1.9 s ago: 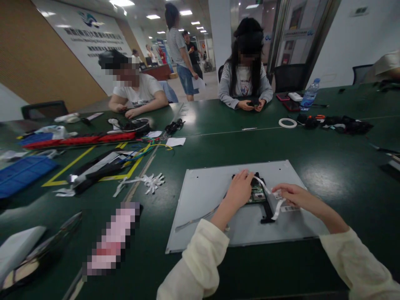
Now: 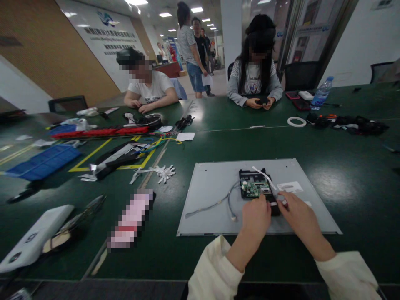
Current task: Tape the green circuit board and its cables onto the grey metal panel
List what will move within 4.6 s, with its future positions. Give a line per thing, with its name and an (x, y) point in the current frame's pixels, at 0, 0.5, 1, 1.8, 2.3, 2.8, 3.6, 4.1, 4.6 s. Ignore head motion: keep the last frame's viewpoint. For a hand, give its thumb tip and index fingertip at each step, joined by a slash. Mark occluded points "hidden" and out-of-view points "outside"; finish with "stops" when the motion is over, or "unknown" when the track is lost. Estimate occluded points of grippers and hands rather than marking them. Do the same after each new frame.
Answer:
white tape roll: (297, 122) (297, 122) (297, 122) (297, 122) (297, 122) (293, 122) (276, 149) (263, 173) (268, 179)
left hand: (267, 204)/(264, 204) (265, 204)/(260, 202) (258, 204)/(258, 202) (255, 208)/(257, 206) (252, 213)/(256, 212) (251, 212)/(256, 212) (257, 207)/(260, 207) (251, 175)/(253, 167) (259, 180)/(259, 189)

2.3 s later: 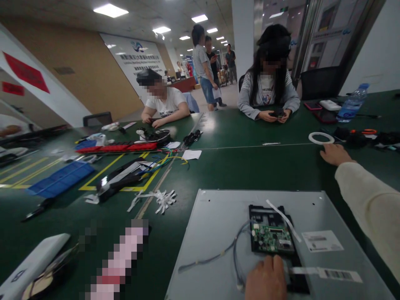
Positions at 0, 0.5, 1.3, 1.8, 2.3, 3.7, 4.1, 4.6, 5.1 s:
white tape roll: (321, 138) (321, 139) (306, 187) (297, 264) (310, 283) (298, 270) outside outside outside
left hand: (272, 274)/(278, 272) (271, 272)/(278, 272) (280, 271)/(283, 271) (273, 247)/(275, 228) (287, 259)/(287, 274) (279, 257)/(274, 258) outside outside outside

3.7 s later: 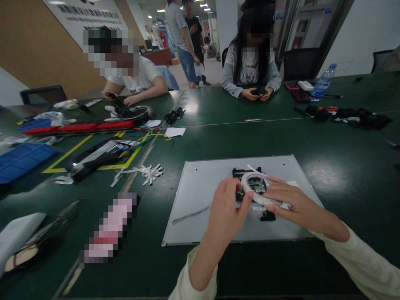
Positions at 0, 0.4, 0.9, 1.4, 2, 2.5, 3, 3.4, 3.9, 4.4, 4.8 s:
white tape roll: (259, 188) (272, 220) (288, 228) (285, 212) (282, 207) (284, 215) (288, 222) (302, 198) (300, 139) stops
white tape strip: hidden hidden (257, 222) (249, 225) hidden hidden hidden (238, 232) (229, 230) (233, 205) (239, 213)
left hand: (249, 194)/(246, 196) (257, 230)/(258, 238) (241, 221)/(239, 235) (227, 224)/(228, 237) (274, 225)/(272, 213) (273, 239)/(279, 246) (281, 247)/(284, 264) (242, 210)/(243, 222) (236, 207)/(235, 198) (241, 215)/(228, 192) (246, 228)/(234, 200)
right hand: (266, 211)/(259, 207) (279, 240)/(273, 236) (293, 223)/(291, 232) (290, 226)/(279, 211) (284, 227)/(272, 215) (286, 236)/(273, 221) (294, 247)/(283, 231) (312, 216)/(304, 202) (296, 144)/(295, 142) (259, 206)/(248, 197) (246, 223)/(245, 240)

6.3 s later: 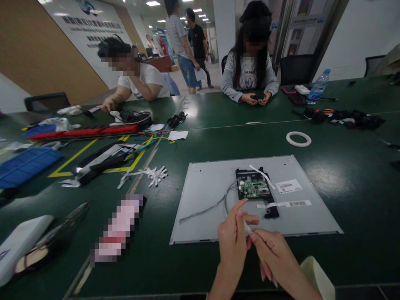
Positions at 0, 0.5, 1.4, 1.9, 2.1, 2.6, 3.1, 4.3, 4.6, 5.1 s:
grey cable bundle: (216, 204) (216, 204) (216, 204) (216, 204) (216, 204) (216, 204) (216, 204) (215, 196) (216, 196) (215, 202)
white tape strip: (247, 227) (247, 230) (243, 225) (241, 233) (238, 233) (236, 221) (230, 198) (240, 193) (237, 193) (222, 198)
left hand: (240, 211)/(247, 201) (241, 209)/(249, 201) (238, 210)/(251, 208) (232, 205)/(243, 201) (229, 202)/(240, 201) (228, 202)/(233, 197) (225, 182)/(230, 178) (213, 205)/(214, 201) (214, 205)/(216, 196) (215, 213)/(217, 195)
right hand: (249, 235)/(247, 254) (246, 242)/(242, 257) (247, 245)/(240, 264) (244, 243)/(237, 254) (243, 242)/(237, 256) (246, 236)/(242, 219) (238, 217)/(229, 211) (244, 208)/(240, 206) (242, 209)/(237, 207) (226, 213)/(222, 211)

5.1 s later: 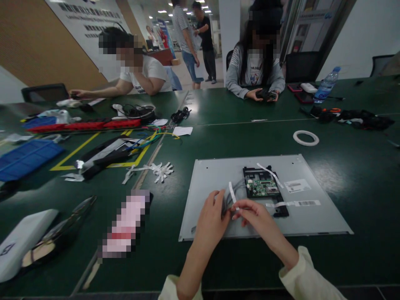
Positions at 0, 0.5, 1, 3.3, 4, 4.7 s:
grey metal panel: (256, 193) (256, 193) (256, 193) (256, 193) (256, 193) (289, 177)
green circuit board in black frame: (261, 184) (261, 184) (261, 184) (261, 184) (261, 184) (291, 171)
grey cable bundle: (227, 198) (232, 191) (232, 191) (232, 191) (232, 191) (251, 173)
white tape strip: (280, 203) (280, 203) (280, 203) (280, 203) (280, 203) (308, 193)
white tape strip: (233, 195) (230, 195) (228, 197) (228, 196) (228, 196) (254, 169)
left hand: (225, 210)/(227, 191) (222, 210)/(222, 187) (220, 213)/(233, 195) (229, 206)/(229, 185) (222, 202)/(220, 183) (221, 203)/(218, 183)

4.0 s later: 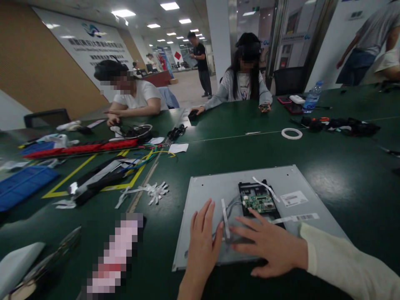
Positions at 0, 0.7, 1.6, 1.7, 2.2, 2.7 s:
grey metal panel: (251, 212) (286, 193) (355, 187) (358, 186) (354, 184) (352, 180)
green circuit board in black frame: (258, 201) (287, 186) (361, 183) (363, 183) (363, 184) (365, 178)
grey cable bundle: (227, 212) (247, 190) (308, 163) (309, 162) (307, 161) (313, 159)
white tape strip: (279, 220) (305, 208) (364, 209) (367, 210) hidden hidden
white tape strip: (225, 218) (251, 185) (314, 163) (316, 162) (315, 162) (320, 160)
left hand: (219, 225)/(216, 204) (217, 225)/(213, 205) (227, 228)/(223, 206) (228, 228)/(225, 206) (228, 229)/(231, 214) (233, 234)/(235, 239)
right hand: (257, 277)/(232, 251) (265, 221)/(255, 200) (310, 182)/(310, 171) (311, 181)/(311, 170) (316, 181)/(318, 171) (319, 181)/(325, 174)

